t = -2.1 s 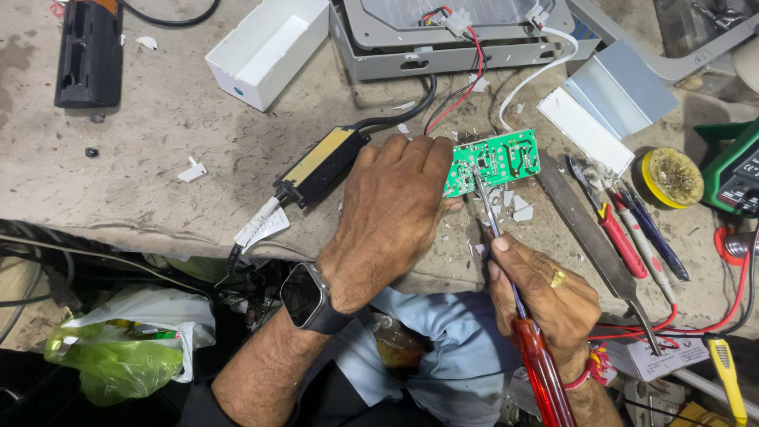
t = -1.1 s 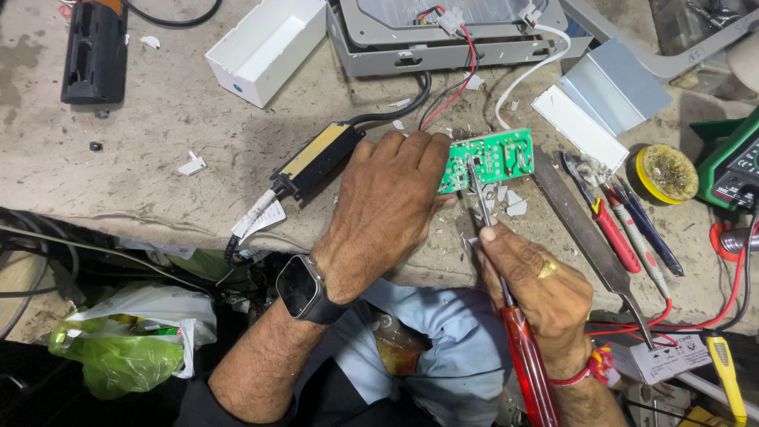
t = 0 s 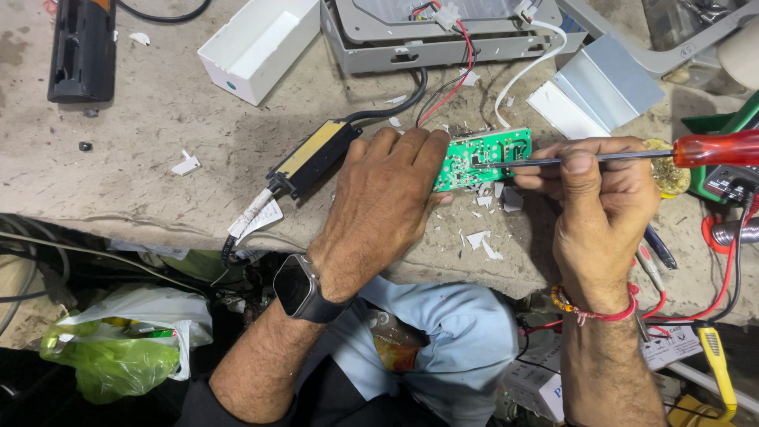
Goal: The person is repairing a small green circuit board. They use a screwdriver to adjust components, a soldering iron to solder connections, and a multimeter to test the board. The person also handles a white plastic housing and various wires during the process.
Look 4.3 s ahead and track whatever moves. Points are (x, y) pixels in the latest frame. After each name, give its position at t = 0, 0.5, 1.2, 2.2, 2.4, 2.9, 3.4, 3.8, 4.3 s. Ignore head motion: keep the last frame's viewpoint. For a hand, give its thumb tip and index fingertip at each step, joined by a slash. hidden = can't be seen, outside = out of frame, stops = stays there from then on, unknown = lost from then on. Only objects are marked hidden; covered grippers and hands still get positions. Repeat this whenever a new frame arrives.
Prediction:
green circuit board with white potting: (480, 159) (481, 158) (484, 160) (486, 159) (491, 158) (499, 160) (504, 161) (501, 162) (490, 159)
red-handled screwdriver: (658, 153) (651, 158) (654, 203) (646, 224) (640, 219) (669, 239) (671, 221) (660, 242) (604, 293)
left hand: (449, 198)/(444, 136) (451, 195)/(445, 136) (449, 197)/(448, 137) (453, 198)/(448, 137) (456, 199)/(452, 137) (461, 204)/(459, 137) (463, 202)/(464, 133) (461, 200)/(463, 134) (452, 198)/(450, 136)
right hand: (579, 151)/(569, 161) (578, 153)/(564, 158) (569, 176)/(572, 180) (559, 186)/(564, 196) (555, 188)/(565, 191) (593, 192)/(597, 197) (597, 186)/(588, 198) (577, 197)/(583, 208) (531, 207)/(556, 218)

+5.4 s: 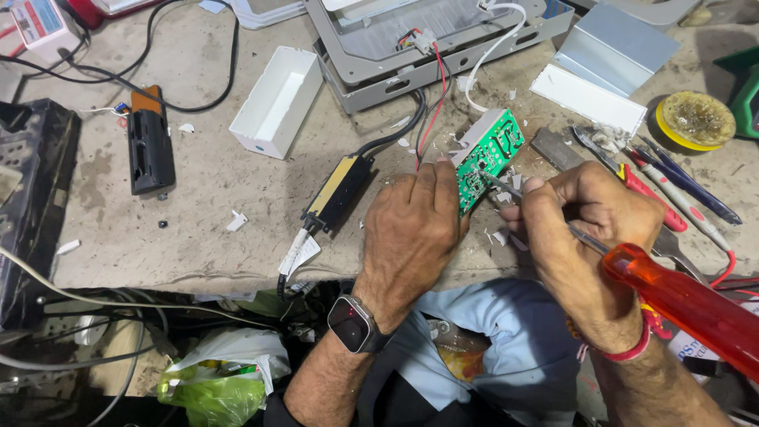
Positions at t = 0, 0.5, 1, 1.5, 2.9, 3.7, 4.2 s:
green circuit board with white potting: (484, 157) (488, 158) (491, 159) (490, 159) (513, 148) (477, 158) (476, 159)
red-handled screwdriver: (617, 257) (669, 188) (539, 325) (616, 267) hidden (590, 86) (590, 86)
left hand: (467, 215)/(443, 161) (464, 216)/(450, 159) (468, 219)/(454, 163) (464, 216)/(453, 163) (472, 203)/(478, 165) (456, 204)/(436, 142) (461, 204)/(434, 139)
right hand: (535, 180)/(537, 203) (544, 159)/(555, 182) (503, 226)/(516, 241) (526, 185)/(542, 205) (606, 194)/(602, 195) (620, 130)/(640, 95) (679, 163)/(691, 153)

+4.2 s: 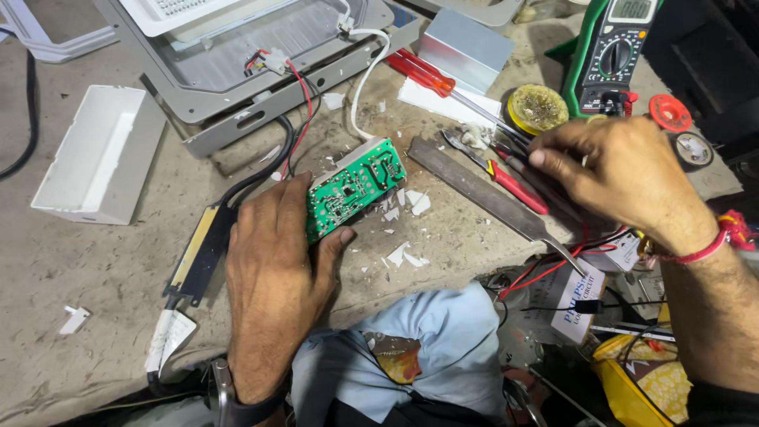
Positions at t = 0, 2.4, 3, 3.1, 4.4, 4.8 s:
green circuit board with white potting: (352, 187) (309, 186) (339, 181) (338, 183) (353, 193) (352, 192)
flat metal file: (486, 196) (486, 196) (486, 196) (486, 196) (479, 199) (469, 181)
left hand: (349, 235)/(303, 174) (332, 218)/(294, 168) (334, 224)/(302, 158) (336, 223)/(302, 158) (337, 235)/(308, 179) (337, 237)/(304, 179)
right hand: (532, 158)/(540, 147) (564, 309)/(573, 311) (564, 298)/(572, 304) (566, 298)/(572, 303) (564, 234)/(571, 236) (523, 222)/(533, 214)

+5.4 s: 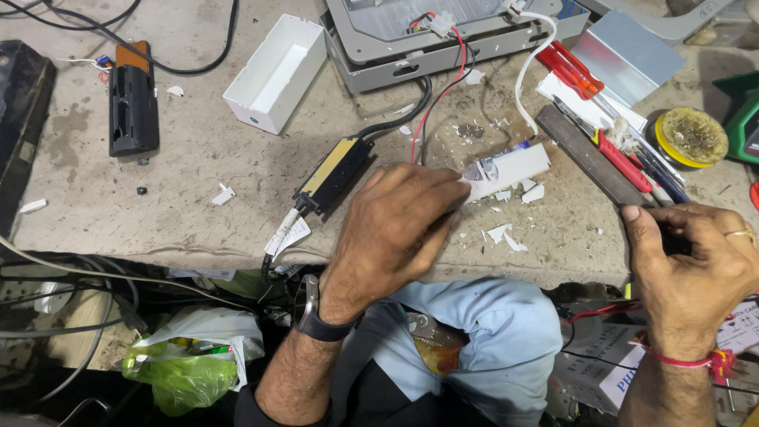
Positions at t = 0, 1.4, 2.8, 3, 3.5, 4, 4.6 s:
green circuit board with white potting: (498, 173) (500, 199) (478, 177) (460, 181) (467, 178) (455, 168) (484, 174)
dark blue tweezers: (659, 173) (659, 173) (640, 196) (586, 187) (523, 177) (471, 172) (606, 186)
flat metal file: (595, 164) (590, 165) (587, 145) stops
left hand: (462, 214)/(466, 188) (468, 258)/(478, 205) (472, 224)/(448, 116) (481, 222)/(410, 103) (484, 228)/(394, 91) (464, 214)/(391, 100) (479, 235)/(453, 167)
right hand: (632, 224)/(653, 222) (647, 232)/(655, 234) (616, 205)/(626, 167) (569, 201)/(570, 156) (519, 188)/(520, 166) (524, 207)/(519, 184) (584, 216)/(587, 170)

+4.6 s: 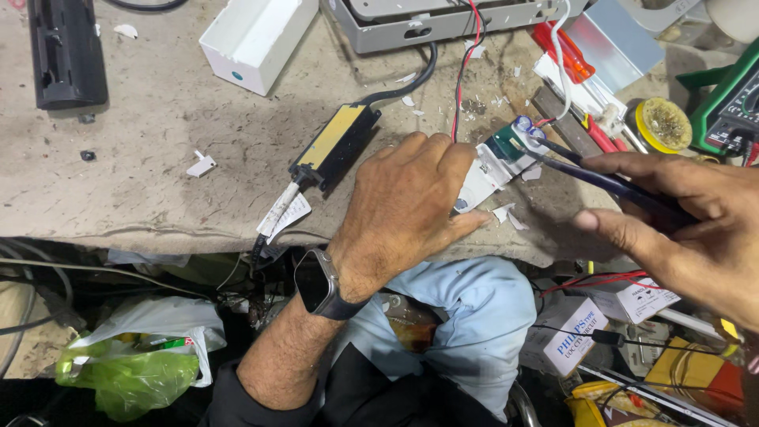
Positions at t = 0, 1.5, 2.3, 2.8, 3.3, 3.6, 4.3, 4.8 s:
green circuit board with white potting: (496, 164) (498, 136) (499, 130) (504, 134) (523, 144) (519, 144) (519, 150) (514, 153)
dark blue tweezers: (611, 181) (568, 189) (565, 183) (563, 187) (575, 195) (583, 202) (622, 187) (614, 184)
left hand: (485, 227)/(464, 154) (469, 117)/(435, 153) (469, 113)/(429, 133) (478, 130)/(433, 149) (496, 177)/(477, 136) (484, 174)/(466, 141) (495, 186)/(482, 126) (486, 189)/(480, 128)
right hand: (592, 210)/(594, 165) (566, 196)/(570, 165) (568, 198)/(570, 168) (564, 200)/(572, 166) (578, 203)/(591, 172) (584, 213)/(593, 194) (621, 203)/(630, 185) (607, 203)/(618, 190)

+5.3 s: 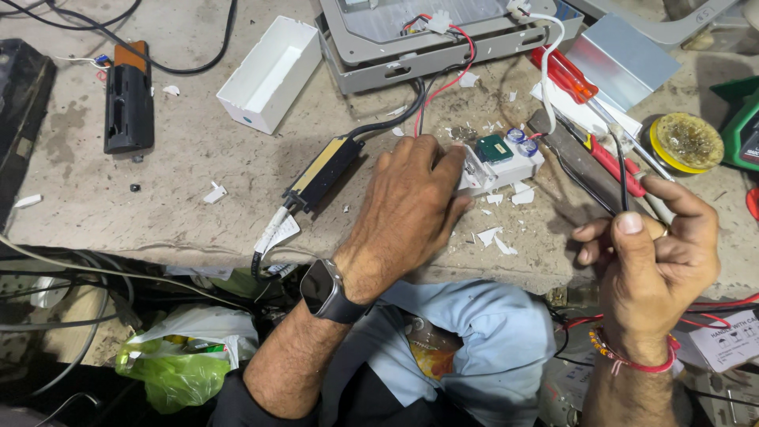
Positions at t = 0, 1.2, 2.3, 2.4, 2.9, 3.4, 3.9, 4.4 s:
red-handled screwdriver: (588, 98) (588, 98) (588, 98) (588, 98) (588, 98) (588, 98) (588, 98) (561, 57)
dark blue tweezers: (611, 190) (659, 196) (641, 107) (643, 123) (627, 103) stops
red-handled wire cutter: (606, 159) (606, 159) (606, 159) (606, 159) (603, 142) (617, 125) (616, 154) (625, 168)
left hand: (470, 202)/(463, 149) (471, 212)/(474, 163) (471, 206)/(467, 164) (469, 206)/(467, 164) (471, 211)/(474, 161) stops
right hand: (626, 219)/(645, 195) (667, 198)/(661, 192) (679, 104)/(689, 90) (690, 113)/(701, 100) (611, 154)/(629, 150) (637, 135)/(658, 133) (620, 177)/(641, 160) (572, 75)/(600, 62)

